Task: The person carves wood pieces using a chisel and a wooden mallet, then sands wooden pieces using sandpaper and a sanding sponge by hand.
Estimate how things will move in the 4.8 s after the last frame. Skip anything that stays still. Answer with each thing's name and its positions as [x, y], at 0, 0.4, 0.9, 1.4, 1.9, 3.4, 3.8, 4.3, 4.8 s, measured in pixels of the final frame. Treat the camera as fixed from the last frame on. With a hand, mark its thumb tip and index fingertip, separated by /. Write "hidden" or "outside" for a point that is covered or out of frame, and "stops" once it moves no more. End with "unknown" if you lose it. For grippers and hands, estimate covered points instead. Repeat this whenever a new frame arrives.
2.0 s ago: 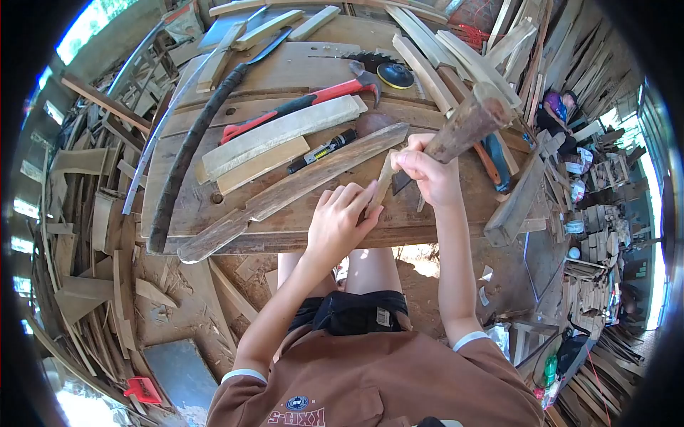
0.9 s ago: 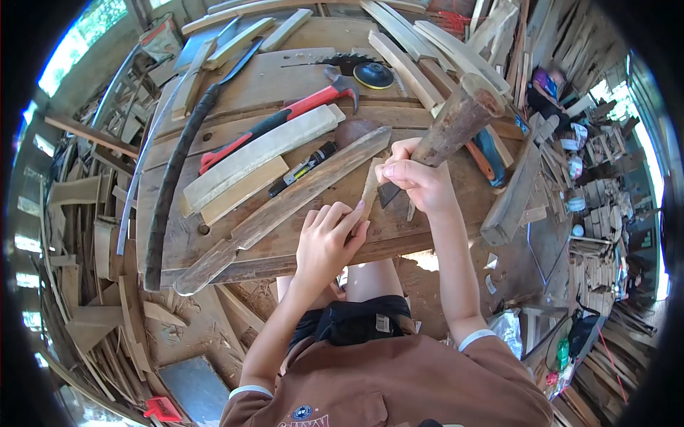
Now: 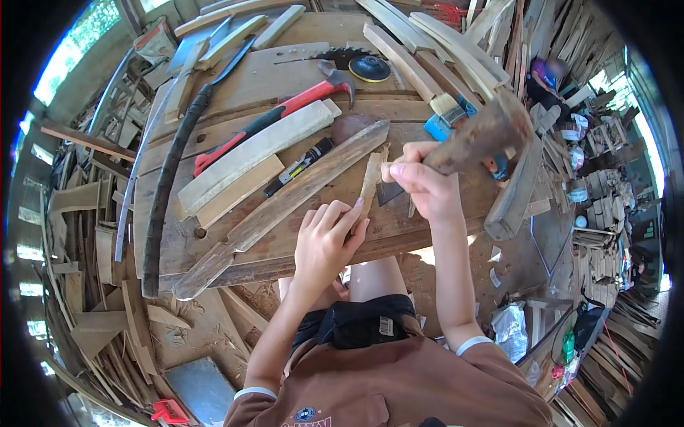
chisel with wooden handle: [440, 160] [415, 159] [466, 188] [442, 185] [447, 135] [498, 233] [509, 207] [500, 192] [530, 175]
small carved wood piece: [369, 186] [367, 186] [378, 189] [375, 189] [373, 183] [375, 198] [378, 186] [380, 178] [388, 183]
left hand: [362, 223]/[363, 204] [363, 223]/[362, 208] [364, 222]/[366, 206] [361, 223]/[364, 210] [361, 221]/[363, 207] [378, 225]/[369, 212] [405, 156]/[390, 149] [387, 132]/[395, 147] [400, 139]/[404, 155]
right hand: [392, 170]/[416, 184] [374, 201]/[403, 190] [448, 187]/[467, 201] [391, 178]/[405, 194] [407, 131]/[432, 152] [479, 215]/[489, 241] [497, 186]/[495, 213] [502, 132]/[496, 171] [542, 79]/[548, 146]

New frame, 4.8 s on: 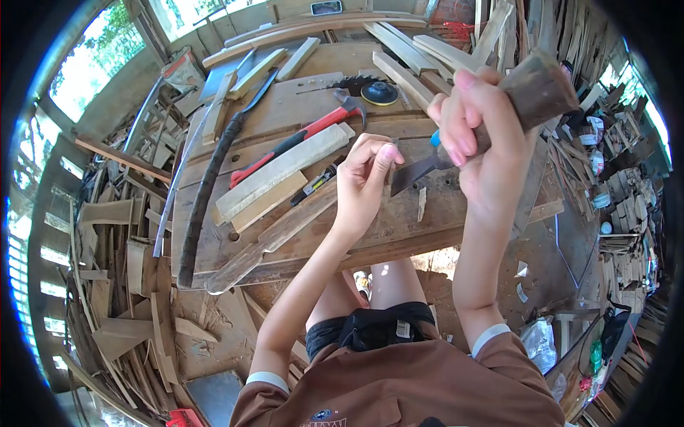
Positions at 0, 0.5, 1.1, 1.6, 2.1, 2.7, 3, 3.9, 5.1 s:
chisel with wooden handle: [468, 144] [456, 136] [447, 128] [488, 132] [456, 131] [474, 142] [448, 148] [446, 131] [437, 143]
left hand: [392, 146]/[399, 160] [394, 147]/[402, 159] [389, 147]/[400, 151] [385, 153]/[396, 153] [389, 153]/[399, 150] [374, 152]/[382, 150] [387, 154]/[395, 150] [386, 162]/[392, 155] [370, 150]/[378, 146]
right hand: [459, 71]/[479, 119] [427, 83]/[452, 124] [416, 78]/[438, 112] [465, 71]/[490, 115] [411, 101]/[428, 125] [445, 99]/[466, 138] [411, 115]/[416, 131] [405, 97]/[418, 119] [402, 110]/[414, 130]

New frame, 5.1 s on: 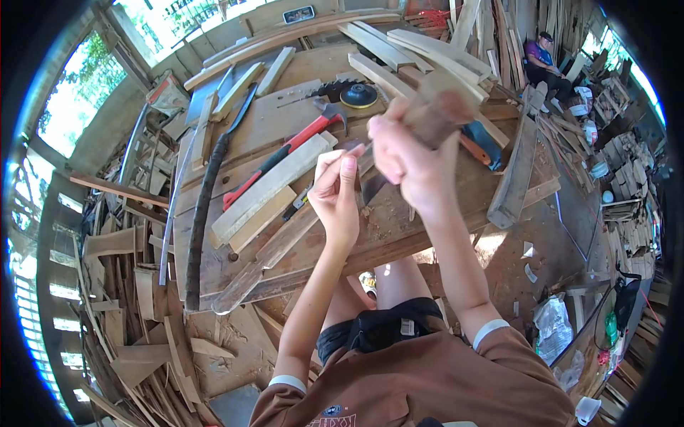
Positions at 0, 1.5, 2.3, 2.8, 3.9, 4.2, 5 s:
chisel with wooden handle: [408, 147] [427, 152] [429, 167] [410, 162] [395, 157] [433, 151] [402, 173]
small carved wood piece: [359, 192] [362, 191] [341, 198] [334, 223] stops
left hand: [349, 160]/[357, 154] [356, 166]/[362, 156] [324, 179]/[327, 167] [317, 247]/[313, 239] [323, 254]/[321, 248] stops
right hand: [369, 119]/[383, 137] [387, 134]/[398, 150] [366, 161]/[387, 176] [366, 155]/[388, 170] [371, 128]/[396, 151] [415, 116]/[440, 145] [379, 152]/[394, 170]

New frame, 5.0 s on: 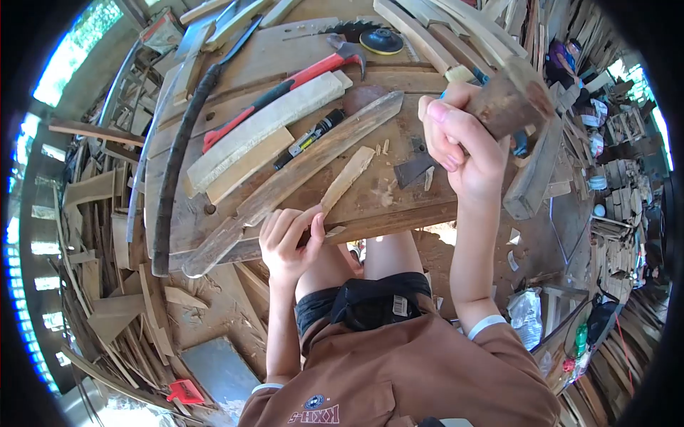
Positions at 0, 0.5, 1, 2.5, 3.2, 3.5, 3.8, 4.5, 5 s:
chisel with wooden handle: [462, 139] [512, 155] [463, 161] [488, 138] [527, 197] [519, 199] [494, 230] [448, 212] [499, 215]
left hand: [319, 213]/[318, 211] [320, 214]/[319, 211] [318, 214]/[318, 212] [313, 211]/[314, 209] [323, 212]/[319, 207] [320, 210]/[316, 205] [319, 209]/[315, 203] [318, 209]/[310, 210] [312, 206]/[303, 208]
right hand: [436, 103]/[450, 131] [501, 109]/[521, 153] [478, 107]/[494, 141] [486, 91]/[502, 130] [551, 180]/[542, 203] [559, 193]/[547, 210] [517, 249]/[511, 255] [473, 248]/[479, 239] [525, 237]/[527, 235]

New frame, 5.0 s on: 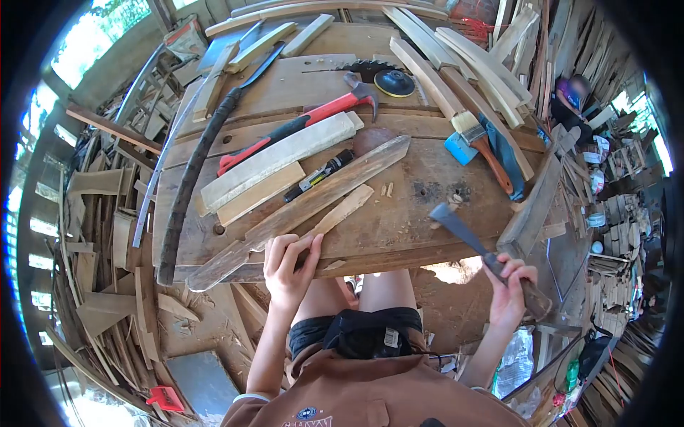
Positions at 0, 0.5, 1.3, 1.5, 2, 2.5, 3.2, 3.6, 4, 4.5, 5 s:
chisel with wooden handle: [489, 258] [443, 229] [470, 231] [497, 246] [444, 261] [519, 266] [487, 267] [486, 269] [472, 275] [505, 268] [491, 255]
small carved wood piece: [340, 212] [331, 212] [358, 207] [352, 208] [355, 206] [350, 201] stops
left hand: [317, 239]/[309, 241] [319, 241]/[311, 239] [331, 226]/[329, 211] [321, 236]/[319, 223] [331, 225]/[326, 212] stops
right hand: [513, 279]/[515, 278] [462, 241]/[467, 239] [493, 240]/[494, 240] [518, 259]/[521, 258] [463, 272]/[468, 271] [535, 278]/[539, 277] [514, 280]/[516, 275] [513, 289]/[513, 285] [498, 287]/[501, 283] [532, 292]/[532, 287] [514, 267]/[515, 265]

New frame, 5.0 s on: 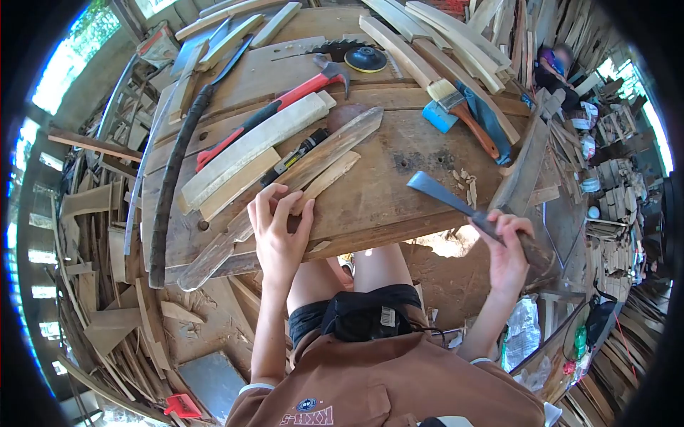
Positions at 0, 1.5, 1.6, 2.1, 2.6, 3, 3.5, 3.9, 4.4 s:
chisel with wooden handle: [481, 221] [536, 233] [538, 249] [534, 200] [542, 257] [502, 177] [536, 271] [513, 187] [540, 248]
right hand: [506, 231]/[508, 229] [552, 220]/[550, 221] [554, 235]/[552, 240] [567, 185]/[563, 201] [574, 244]/[567, 266] [525, 151]/[527, 171] [563, 258]/[558, 277] [543, 167]/[545, 184] [579, 244]/[573, 261]

